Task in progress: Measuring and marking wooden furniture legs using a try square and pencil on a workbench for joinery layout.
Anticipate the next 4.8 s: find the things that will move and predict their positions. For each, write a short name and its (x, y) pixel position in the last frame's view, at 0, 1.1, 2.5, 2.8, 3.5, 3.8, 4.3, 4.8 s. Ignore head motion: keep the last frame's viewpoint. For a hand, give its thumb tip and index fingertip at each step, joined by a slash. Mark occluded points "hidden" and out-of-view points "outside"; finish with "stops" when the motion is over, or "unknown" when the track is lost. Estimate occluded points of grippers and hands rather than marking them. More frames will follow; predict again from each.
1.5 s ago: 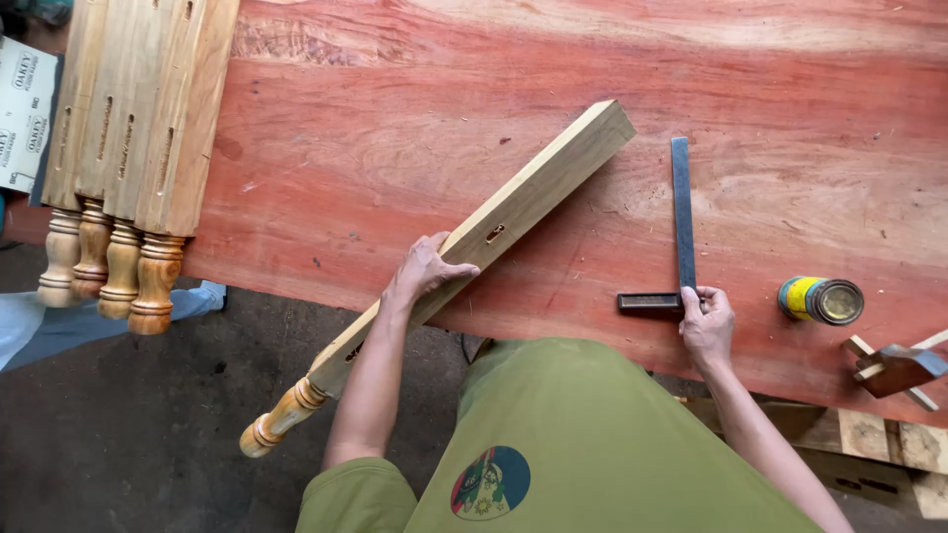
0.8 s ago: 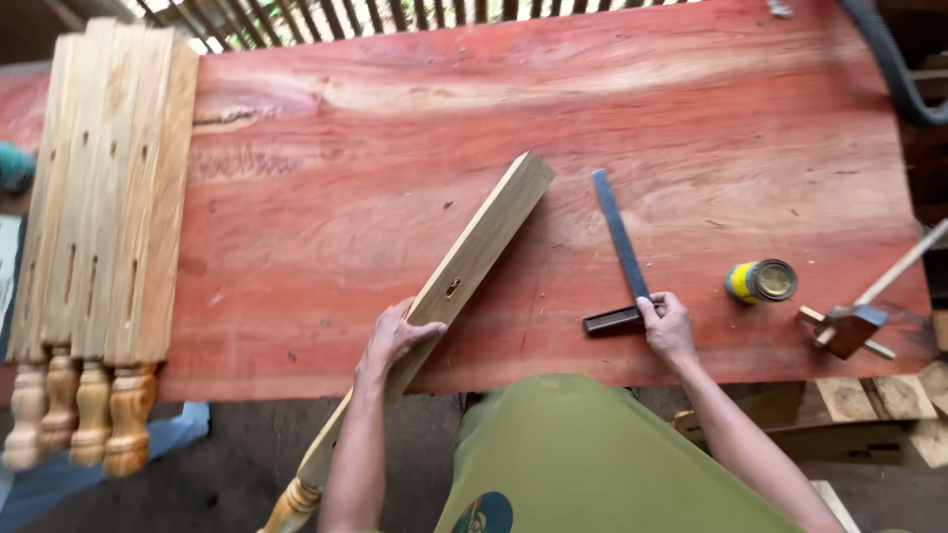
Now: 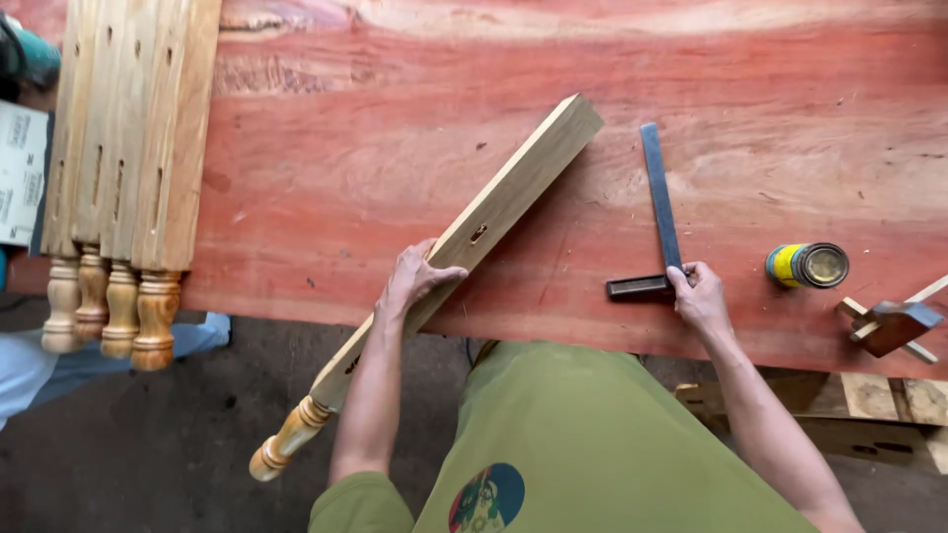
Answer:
wooden furniture leg with mortises and turned foot: (449, 264) (464, 263) (467, 250) (467, 250) (470, 243) (474, 237) (474, 236) (453, 248)
steel try square: (664, 218) (679, 212) (800, 183) (671, 142) (567, 204) (572, 201) (569, 201) (551, 213)
left hand: (466, 275)/(445, 244) (492, 284)/(453, 235) (740, 173)/(739, 159) (662, 218)/(658, 194) (533, 225)/(536, 210) (538, 223)/(541, 209) (539, 223)/(542, 210) (487, 229)/(457, 223)
right hand: (672, 269)/(674, 273) (689, 268)/(693, 271) (755, 266)/(760, 265) (641, 277)/(645, 266) (651, 180)/(651, 166) (650, 182)/(650, 167) (643, 170)/(646, 167) (644, 170)/(647, 170)

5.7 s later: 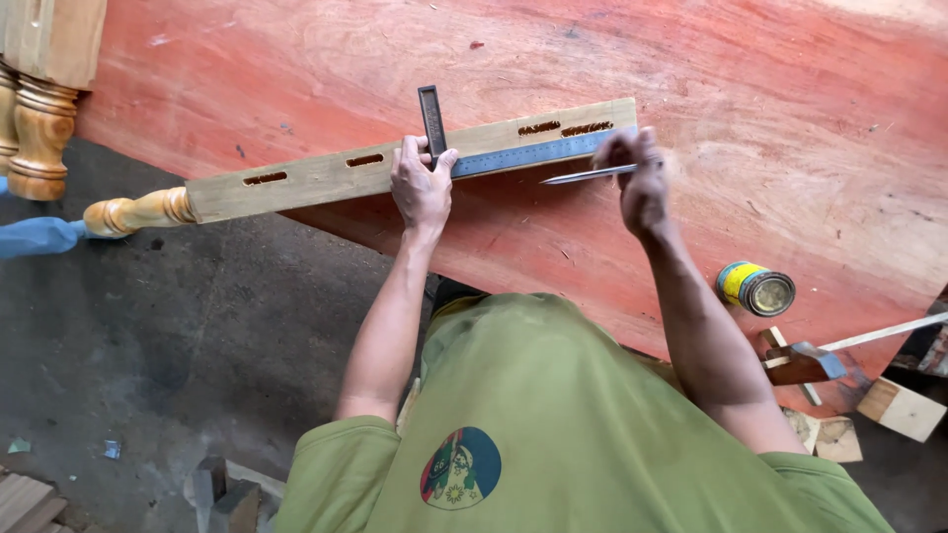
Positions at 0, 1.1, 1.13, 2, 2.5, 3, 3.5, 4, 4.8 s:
steel try square: (511, 157) (511, 158) (511, 158) (510, 156) (501, 141) (500, 183) stops
thin grey marking pen: (590, 175) (561, 180) (563, 180) (573, 194) (552, 218) (534, 239) (545, 237) (585, 220) (537, 199)
left hand: (453, 152)/(428, 142) (453, 151)/(428, 144) (453, 151)/(428, 144) (460, 180)/(453, 136) (442, 120)/(432, 85) (470, 127)/(471, 115) (484, 127)/(479, 105) stops
right hand: (654, 128)/(595, 156) (535, 171)/(532, 170) (536, 171)/(532, 171) (570, 152)/(562, 146) (530, 205)/(528, 213) (508, 231)/(508, 245) (522, 228)/(529, 218) (586, 210)/(566, 213) (531, 196)/(527, 184)

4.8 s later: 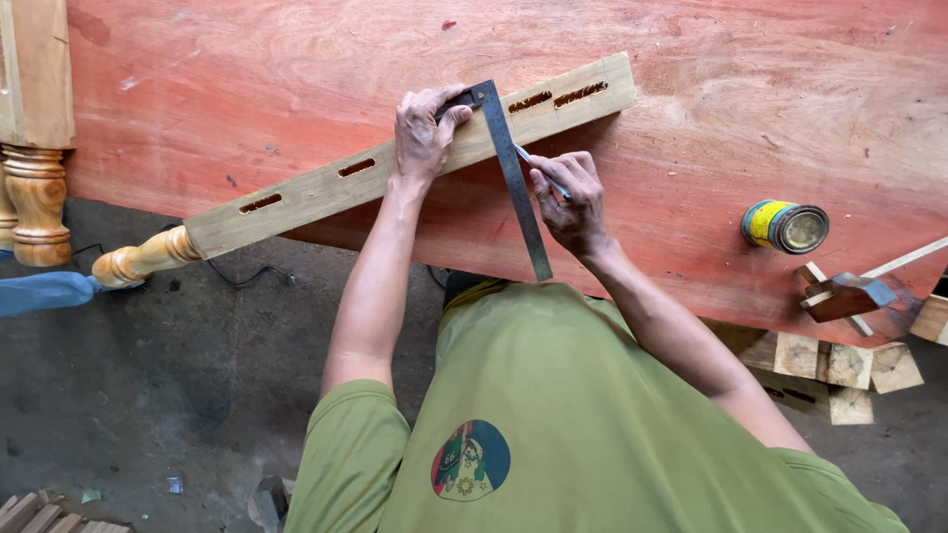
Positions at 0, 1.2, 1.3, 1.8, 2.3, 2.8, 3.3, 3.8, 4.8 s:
wooden furniture leg with mortises and turned foot: (379, 170) (379, 172) (386, 166) (381, 157) (386, 140) (395, 142) stops
steel try square: (508, 160) (623, 88) (598, 91) (491, 100) (485, 62) (482, 65) (482, 61) (482, 60) (482, 50)
thin grey marking pen: (544, 173) hidden hidden (526, 221) (520, 197) (534, 193) (534, 188) (532, 189) (558, 155)
left hand: (471, 107)/(463, 89) (484, 192)/(451, 127) (456, 181)/(432, 118) (438, 154)/(437, 112) (464, 183)/(477, 112) (461, 158)/(489, 114) stops
right hand: (537, 171)/(531, 159) (645, 185)/(643, 185) (621, 183)/(619, 190) (503, 185)/(502, 186) (494, 160)/(492, 164) (502, 162)/(499, 167) (505, 155)/(498, 161) (505, 156)/(498, 160) (557, 109)/(544, 127)

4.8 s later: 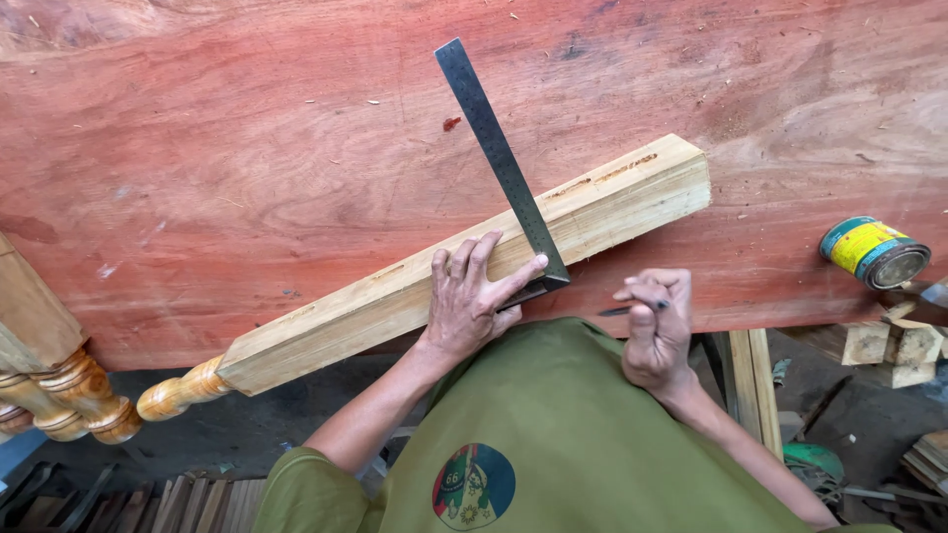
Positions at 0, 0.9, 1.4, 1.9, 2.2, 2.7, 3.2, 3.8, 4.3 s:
wooden furniture leg with mortises and turned foot: (430, 281) (429, 285) (428, 286) (432, 297) (447, 323) (464, 351) (499, 304) (500, 223) (493, 221)
steel try square: (511, 179) (511, 180) (511, 179) (587, 176) (809, 185) (788, 194) stops
thin grey marking pen: (633, 308) (587, 279) (615, 324) (713, 316) (761, 312) (823, 314) (780, 278) stops
wooden marking gauge: (927, 303) (927, 303) (927, 303) (927, 303) (927, 303) (927, 303) (938, 304) (921, 268) (862, 227)
left hand: (515, 298)/(542, 264) (514, 299)/(543, 262) (515, 302)/(542, 264) (519, 289)/(510, 249) (519, 311)/(535, 301) (513, 323)/(504, 314) (536, 309)/(476, 298) (531, 225)/(459, 206) (525, 235)/(457, 200)
right hand: (639, 308)/(616, 297) (590, 297)/(579, 277) (613, 318)/(604, 318) (626, 276)/(613, 277) (784, 272)/(769, 275) (812, 309)/(827, 296) (926, 336)/outside (916, 258)/(938, 249) unknown

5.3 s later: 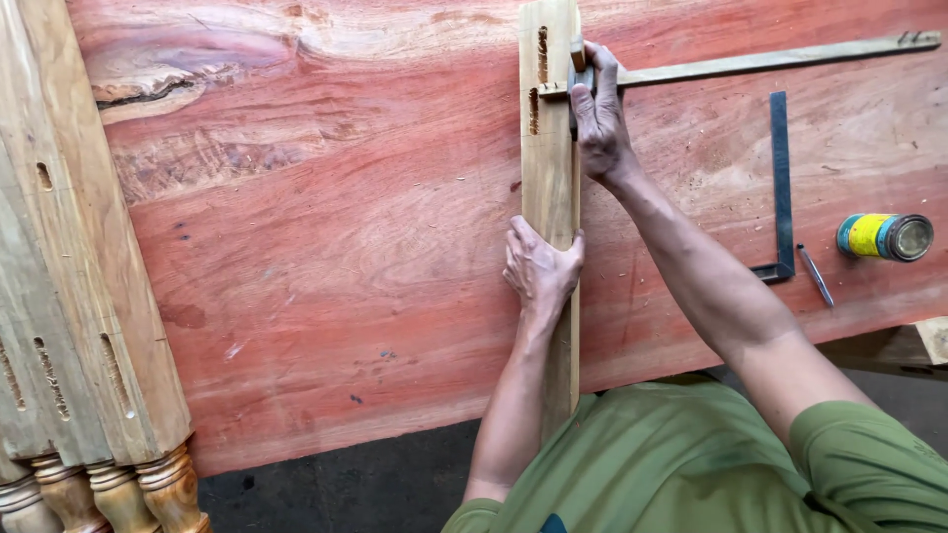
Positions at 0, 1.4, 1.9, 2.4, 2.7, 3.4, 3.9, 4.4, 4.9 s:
wooden furniture leg with mortises and turned foot: (551, 230) (552, 228) (557, 227) (569, 241) (559, 235) (523, 297) (523, 297) (502, 308) (501, 319)
thin grey marking pen: (815, 275) (815, 275) (815, 275) (815, 275) (815, 275) (815, 275) (815, 275) (749, 163) (773, 269)
wooden marking gauge: (600, 83) (604, 17) outside outside outside stops
small tin can with yellow label: (884, 235) (884, 235) (884, 235) (884, 235) (884, 235) (885, 235) (710, 320) (683, 295) (700, 300)
left hand: (580, 234)/(523, 225) (582, 234)/(526, 224) (584, 232)/(524, 220) (594, 250)/(549, 220) (582, 276)/(551, 220) (721, 285)/(714, 252) (764, 332)/(701, 305) (725, 321)/(677, 290) (743, 317)/(689, 292)
right hand: (577, 87)/(582, 47) (587, 4)/outside outside outside outside (909, 270)/(922, 221) (840, 291)/(869, 257) (752, 237)/(766, 157) (769, 294)/(753, 265)

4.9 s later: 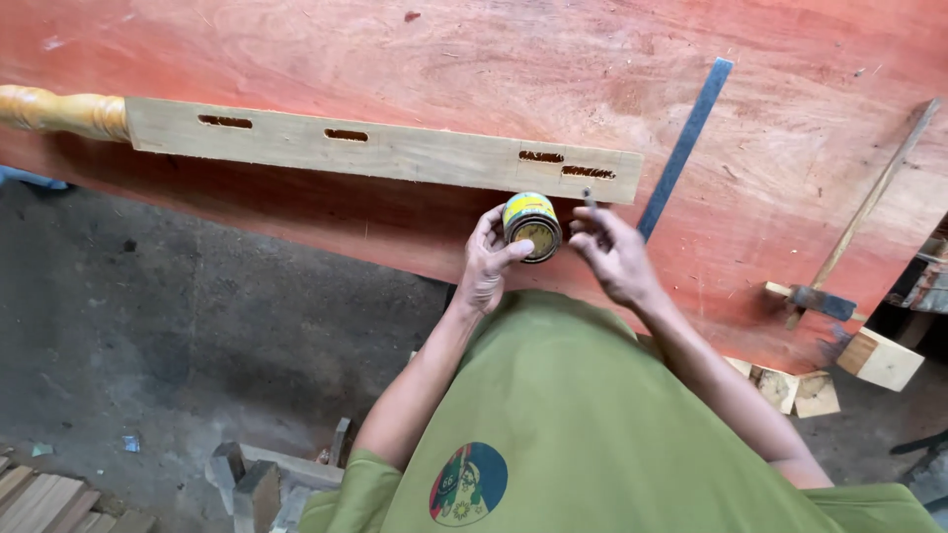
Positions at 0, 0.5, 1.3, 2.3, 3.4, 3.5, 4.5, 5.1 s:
thin grey marking pen: (595, 219) (570, 207) (566, 202) (561, 203) (579, 205) (575, 207) (571, 203) (617, 177)
right hand: (569, 234)/(578, 205) (542, 228)/(546, 200) (546, 220)/(542, 197) (539, 215)/(534, 194) (565, 218)/(557, 201) (556, 220)/(549, 199) (544, 224)/(545, 198) (608, 172)/(586, 185)

